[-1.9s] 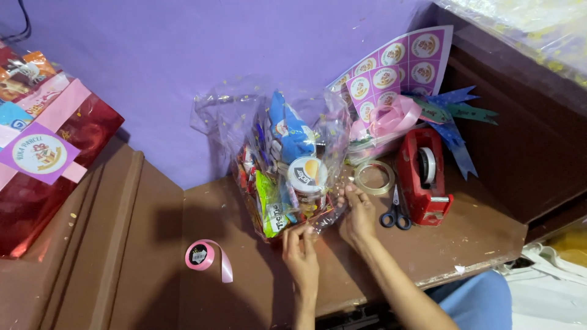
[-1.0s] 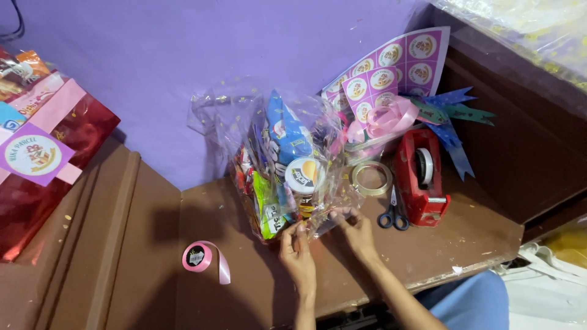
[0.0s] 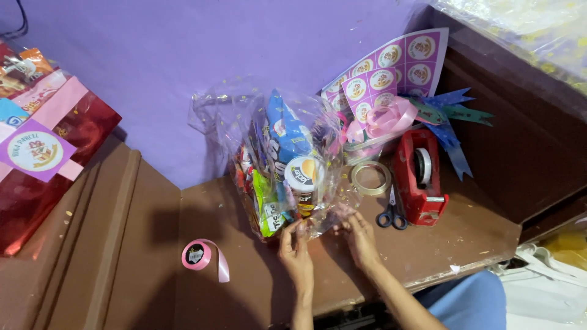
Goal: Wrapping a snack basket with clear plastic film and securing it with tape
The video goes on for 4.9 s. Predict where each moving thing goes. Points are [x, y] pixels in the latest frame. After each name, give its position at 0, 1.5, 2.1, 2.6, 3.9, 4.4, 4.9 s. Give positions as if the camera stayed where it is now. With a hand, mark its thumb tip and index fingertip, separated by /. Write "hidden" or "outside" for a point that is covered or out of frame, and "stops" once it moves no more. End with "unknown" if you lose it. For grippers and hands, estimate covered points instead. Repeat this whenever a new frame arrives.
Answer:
left hand: [300, 228]/[302, 222] [300, 243]/[295, 239] [310, 232]/[312, 230] [307, 231]/[309, 228] [319, 234]/[315, 228] [316, 236]/[311, 217] [311, 235]/[306, 223]
right hand: [343, 216]/[337, 212] [317, 222]/[329, 207] [329, 213]/[333, 204] [324, 213]/[331, 209] [304, 223]/[325, 198] [312, 199]/[306, 173] [297, 221]/[310, 210]

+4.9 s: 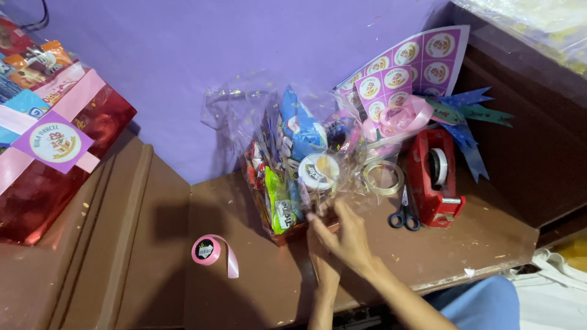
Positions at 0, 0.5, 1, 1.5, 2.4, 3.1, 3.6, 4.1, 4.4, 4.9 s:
right hand: [309, 221]/[322, 210] [303, 208]/[315, 207] [364, 205]/[361, 210] [355, 197]/[347, 199] [376, 179]/[372, 178] [373, 200]/[367, 206] [350, 193]/[362, 181] [333, 210]/[337, 192] [333, 215]/[336, 201] [341, 219]/[334, 192]

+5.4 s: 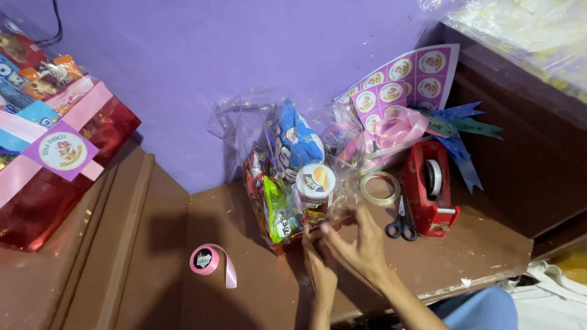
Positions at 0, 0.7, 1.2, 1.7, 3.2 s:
right hand: [328, 226]/[338, 217] [337, 223]/[333, 214] [334, 205]/[339, 199] [335, 210]/[339, 203] [329, 227]/[334, 219]

